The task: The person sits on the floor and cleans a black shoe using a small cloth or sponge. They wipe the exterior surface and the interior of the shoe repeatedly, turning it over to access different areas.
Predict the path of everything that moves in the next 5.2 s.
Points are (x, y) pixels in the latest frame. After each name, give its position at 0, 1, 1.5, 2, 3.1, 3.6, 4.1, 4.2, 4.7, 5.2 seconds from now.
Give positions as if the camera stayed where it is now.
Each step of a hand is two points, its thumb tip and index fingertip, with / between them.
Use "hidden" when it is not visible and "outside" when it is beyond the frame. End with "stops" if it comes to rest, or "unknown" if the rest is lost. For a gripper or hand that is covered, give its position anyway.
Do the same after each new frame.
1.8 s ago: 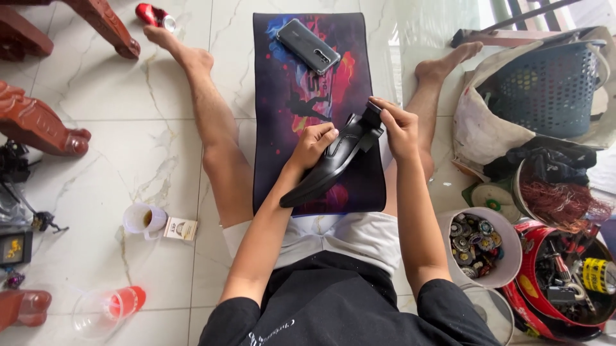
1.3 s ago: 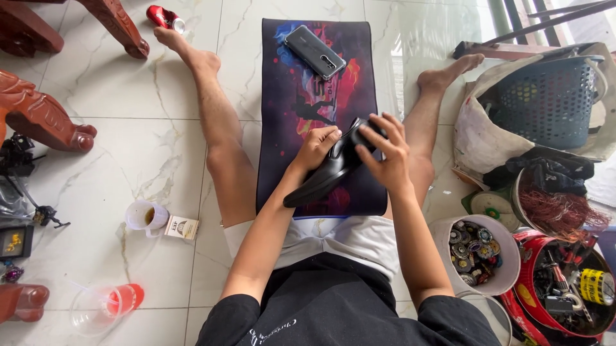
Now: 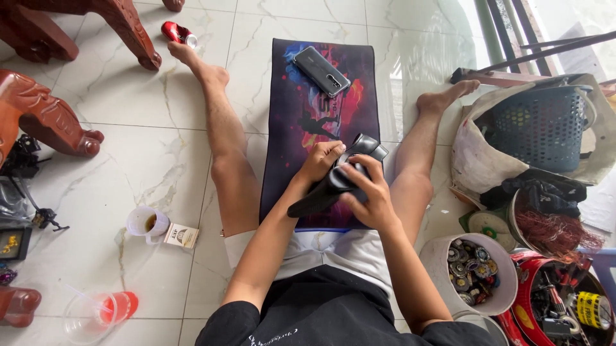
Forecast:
black shoe brush: (346, 178) (353, 177) (376, 170) (370, 174) (336, 185) (355, 166) (344, 177) (349, 174) (357, 164) (351, 170)
right hand: (336, 195)/(337, 167) (347, 190)/(350, 167) (365, 181)/(373, 156) (361, 186)/(367, 159) (321, 193)/(320, 172) (338, 174)/(344, 153) (331, 185)/(332, 164) (334, 184)/(332, 162) (342, 175)/(344, 153) (337, 178)/(340, 156)

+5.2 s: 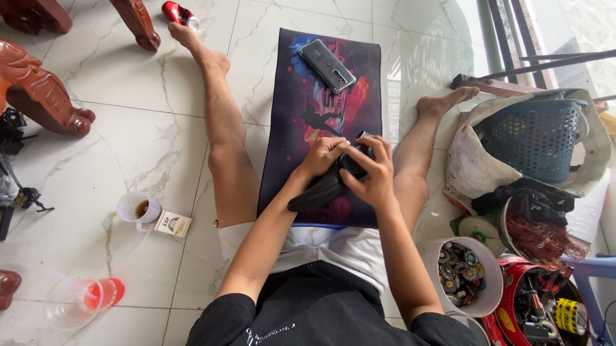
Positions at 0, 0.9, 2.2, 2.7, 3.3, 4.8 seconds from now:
black leather shoe: (332, 179) (333, 179) (333, 177) (334, 173) (347, 167) (342, 174)
black shoe brush: (355, 161) (358, 164) (353, 165) (331, 182) (322, 209) (352, 161)
right hand: (340, 168)/(345, 147) (343, 173)/(343, 153) (338, 173)/(344, 149) (312, 189)/(319, 165) (305, 227)/(304, 201) (349, 172)/(343, 147)

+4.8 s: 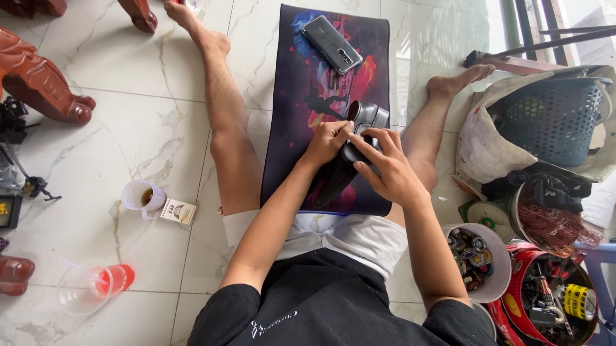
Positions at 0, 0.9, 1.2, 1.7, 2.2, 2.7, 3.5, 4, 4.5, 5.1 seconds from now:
black shoe brush: (358, 148) (370, 133) stops
right hand: (354, 160)/(349, 134) (357, 138)/(367, 113) (357, 137)/(370, 113) (357, 136)/(369, 113) (360, 136)/(371, 113) stops

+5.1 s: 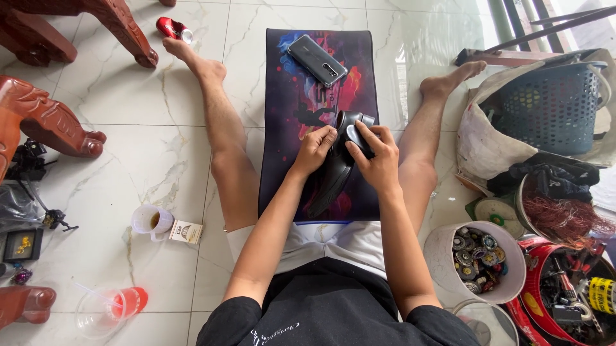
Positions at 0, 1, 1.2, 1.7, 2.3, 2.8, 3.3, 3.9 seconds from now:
black leather shoe: (338, 163) (339, 173) (338, 174) (336, 172) (342, 181) (345, 183) stops
black shoe brush: (358, 140) (365, 118) (368, 124) (372, 127) (389, 143) (403, 145) (395, 142) (393, 147)
left hand: (335, 131)/(338, 143) (344, 143)/(351, 136) (341, 144)/(349, 138) (342, 144)/(350, 136) (356, 157)/(369, 149) (359, 160)/(373, 152) (360, 160)/(374, 154) (361, 162)/(373, 158)
right hand: (346, 141)/(357, 119) (367, 112)/(359, 102) (368, 116)/(361, 108) (376, 121)/(367, 113) (402, 146)/(394, 133) (416, 149)/(410, 134) (411, 144)/(404, 127) (405, 154)/(398, 141)

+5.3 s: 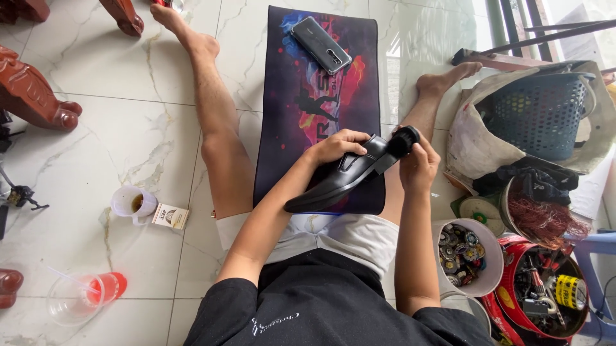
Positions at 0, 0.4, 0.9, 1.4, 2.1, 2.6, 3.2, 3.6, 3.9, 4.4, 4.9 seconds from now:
black leather shoe: (345, 177) (344, 177) (345, 176) (409, 161) (352, 157) (345, 151) (347, 153) (346, 147) stops
black shoe brush: (403, 141) (410, 145) (407, 150) (475, 142) (340, 179) (386, 127) (374, 134) (349, 159) (348, 165) (331, 184) (330, 182)
left hand: (364, 153)/(375, 152) (364, 154)/(376, 151) (366, 152)/(377, 151) (401, 155)/(434, 131) (332, 197)/(330, 195) (326, 161)/(330, 164) (330, 165)/(320, 182) (323, 163)/(326, 178) (315, 154)/(336, 170) (309, 150)/(333, 171) (311, 153)/(322, 179)
right hand: (417, 145)/(415, 130) (423, 148)/(422, 135) (418, 155)/(418, 143) (468, 162)/(485, 147) (349, 179)/(345, 168) (380, 133)/(387, 110) (359, 146)/(360, 126) (345, 174)/(342, 152) (343, 175)/(335, 157) (325, 198)/(315, 183) (327, 194)/(315, 184)

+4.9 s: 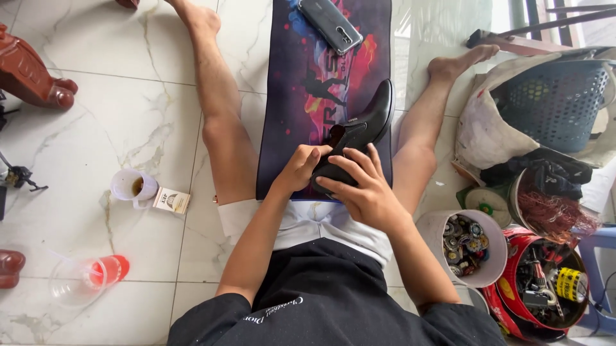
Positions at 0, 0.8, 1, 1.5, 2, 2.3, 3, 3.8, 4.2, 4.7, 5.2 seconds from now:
black leather shoe: (356, 137) (356, 138) (347, 148) (349, 151) (356, 150) (355, 150) (354, 151) (361, 135) (363, 134) (359, 136) (357, 135)
black shoe brush: (336, 175) (333, 184) (357, 147) (372, 133) (386, 113) (385, 111) (378, 137) (339, 177) (338, 174) (347, 168) (351, 161)
left hand: (317, 145)/(327, 171) (312, 146)/(330, 172) (316, 151)/(324, 173) (342, 181)/(334, 171) (342, 181)/(338, 172) (341, 180)/(338, 172) (331, 154)/(329, 174) stops
right hand: (333, 188)/(321, 177) (317, 191)/(316, 163) (337, 163)/(342, 135) (360, 150)/(361, 119) (366, 128)/(372, 102) (366, 126)/(371, 100) (353, 158)/(360, 124) (321, 195)/(327, 161) (322, 189)/(329, 156) (329, 188)/(334, 156) (331, 174)/(341, 146)

